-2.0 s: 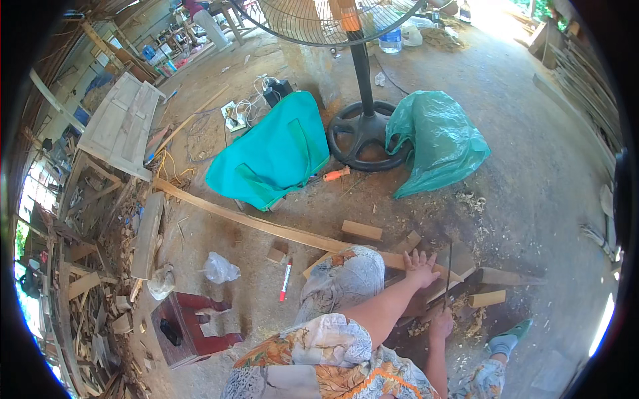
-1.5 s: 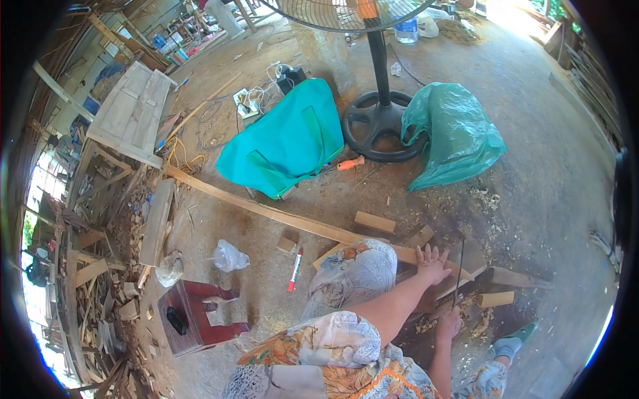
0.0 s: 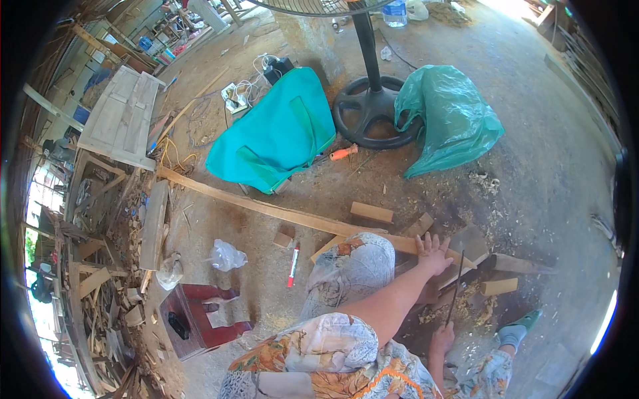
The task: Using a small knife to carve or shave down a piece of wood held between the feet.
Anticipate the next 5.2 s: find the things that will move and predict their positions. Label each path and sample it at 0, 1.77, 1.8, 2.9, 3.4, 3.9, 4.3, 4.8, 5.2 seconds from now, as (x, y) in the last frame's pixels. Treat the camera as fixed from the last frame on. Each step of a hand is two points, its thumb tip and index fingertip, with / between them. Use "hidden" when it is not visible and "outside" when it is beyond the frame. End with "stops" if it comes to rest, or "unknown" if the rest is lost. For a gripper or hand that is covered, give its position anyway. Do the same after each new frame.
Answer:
long tapered wooden strip: (292, 216) (345, 228) (345, 228) (341, 226) (341, 226) (341, 226) (341, 226) (344, 227) (337, 225)
long flat metal blade (file-like knife): (456, 289) (459, 267) (459, 265) (451, 289) (454, 285) (460, 266) (459, 272) (463, 261) (457, 259)
right hand: (446, 317)/(448, 319) (448, 305)/(449, 308) (450, 301)/(451, 303) (441, 318)/(442, 321) (441, 314)/(442, 316) (448, 302)/(449, 304) (447, 305)/(447, 307) (452, 297)/(454, 298) (450, 294)/(450, 297)

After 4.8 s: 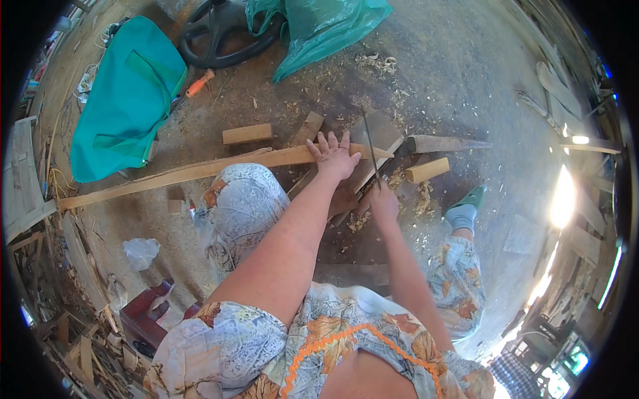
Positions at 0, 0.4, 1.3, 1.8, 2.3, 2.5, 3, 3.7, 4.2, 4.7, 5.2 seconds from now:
long tapered wooden strip: (210, 169) (203, 170) (309, 169) (165, 218) (100, 288) stops
long flat metal blade (file-like knife): (372, 152) (365, 150) (535, 248) (547, 228) (541, 234) (548, 217) (545, 194) (533, 145) (530, 165) (544, 210) (538, 180)
left hand: (358, 153)/(344, 131) (354, 153)/(340, 129) (372, 154)/(377, 132) (352, 153)/(336, 146) (401, 258)/(405, 247) (433, 332)/(434, 317) (403, 354)/(407, 341) (307, 370)/(310, 348) (309, 377)/(317, 356) (276, 394)/(278, 377) (312, 388)/(316, 371)
right hand: (374, 193)/(377, 193) (371, 191)/(373, 193) (513, 258)/(504, 256) (515, 245)/(509, 242) (514, 242)/(506, 236) (513, 237)/(505, 228) (505, 259)/(497, 254) (478, 163)/(463, 162) (496, 211)/(482, 210) (509, 232)/(492, 226) (507, 198)/(499, 189)

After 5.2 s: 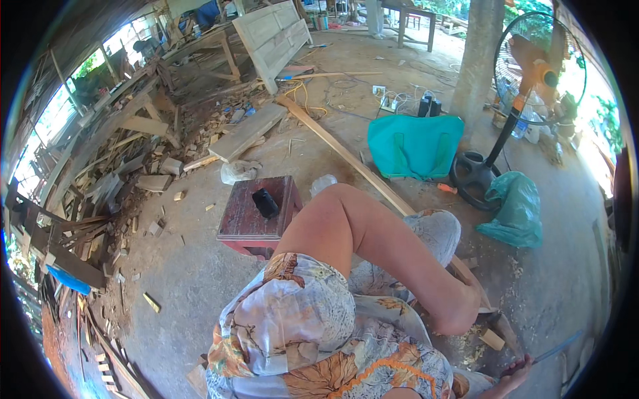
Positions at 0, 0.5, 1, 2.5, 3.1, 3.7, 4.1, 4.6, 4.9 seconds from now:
long tapered wooden strip: (359, 167) (359, 167) (359, 167) (415, 221) hidden hidden hidden (413, 224) (413, 224)
long flat metal blade (file-like knife): (555, 350) (554, 352) (550, 362) (506, 319) (478, 306) (475, 306) (469, 314) (469, 316) (478, 301)
left hand: (436, 323)/(445, 317) (443, 331)/(448, 328) (455, 330)/(462, 329) (478, 290)/(481, 278) unknown
right hand: (533, 356)/(530, 353) (532, 358)/(528, 355) (526, 369)/(515, 368) (483, 340)/(478, 341) (464, 325)/(461, 330) (460, 326)/(458, 331) (453, 334)/(451, 338) (452, 335)/(453, 336) (460, 323)/(461, 324)

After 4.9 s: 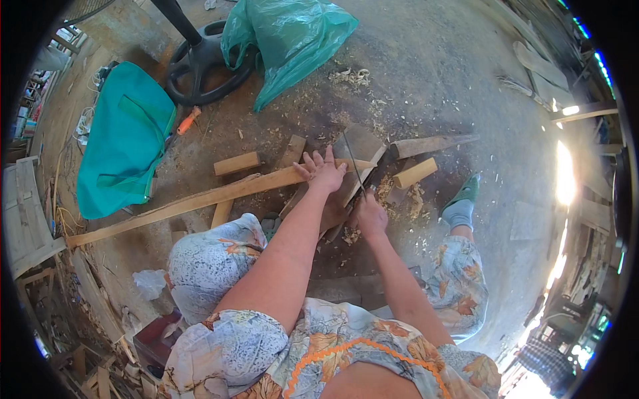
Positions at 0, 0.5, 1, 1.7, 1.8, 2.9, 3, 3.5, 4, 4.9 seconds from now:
long flat metal blade (file-like knife): (353, 163) (356, 173) (360, 187) (356, 160) (352, 171) (354, 162) (355, 164) (357, 173) (361, 190) (362, 189)
right hand: (363, 206)/(366, 204) (365, 212)/(369, 215) (366, 223)/(370, 222) (364, 193)/(366, 197) (364, 211)/(367, 213) (363, 201)/(365, 200) (363, 199)/(365, 199) (365, 210)/(367, 207) (366, 223)/(368, 222) (366, 221)/(368, 219)

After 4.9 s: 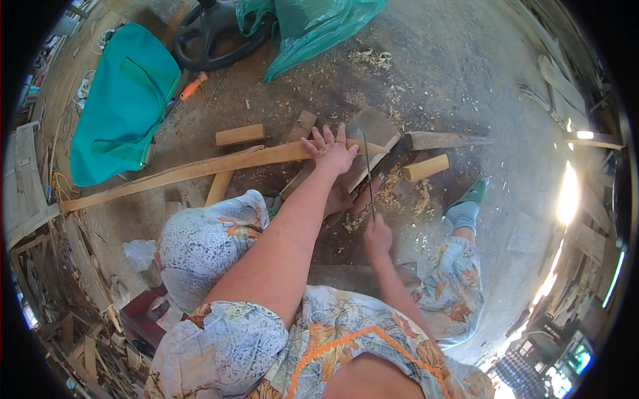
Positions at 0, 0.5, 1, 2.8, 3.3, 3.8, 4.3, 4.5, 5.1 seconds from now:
long flat metal blade (file-like knife): (369, 177) (370, 177) (369, 159) (369, 151) (424, 211) (406, 201) (373, 170) (372, 166) (366, 166)
right hand: (369, 210)/(372, 208) (370, 213)/(372, 211) (371, 199)/(374, 201) (370, 199)/(373, 200) (407, 258)/(402, 262) (395, 246)/(389, 252) (375, 213)/(377, 219) (371, 208)/(373, 212) (368, 207)/(370, 211)

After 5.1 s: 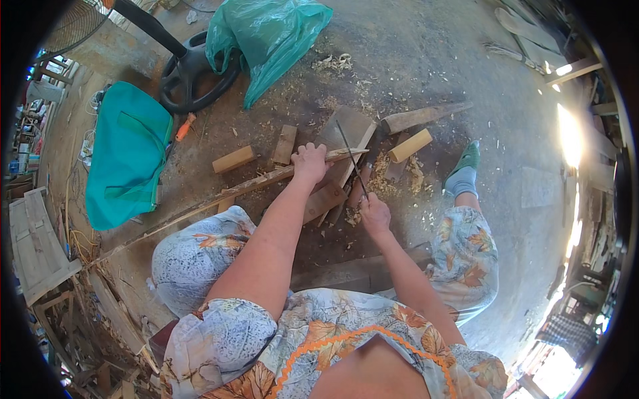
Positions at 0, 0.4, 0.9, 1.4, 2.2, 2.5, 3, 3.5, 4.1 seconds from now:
long flat metal blade (file-like knife): (352, 161) (352, 161) (350, 151) (359, 179) (360, 179) (359, 172) (356, 171) (355, 165) (351, 149)
left hand: (330, 164)/(321, 153) (330, 164)/(321, 152) (330, 165)/(326, 153) (330, 164)/(325, 152) (329, 161)/(324, 149) (327, 155)/(322, 143) (332, 154)/(326, 144) stops
right hand: (363, 198)/(367, 202) (364, 199)/(368, 202) (361, 192)/(365, 194) (369, 217)/(372, 221) (369, 217)/(373, 220) (372, 208)/(375, 212) (370, 207)/(373, 209) (368, 203)/(371, 205) (361, 192)/(366, 194)

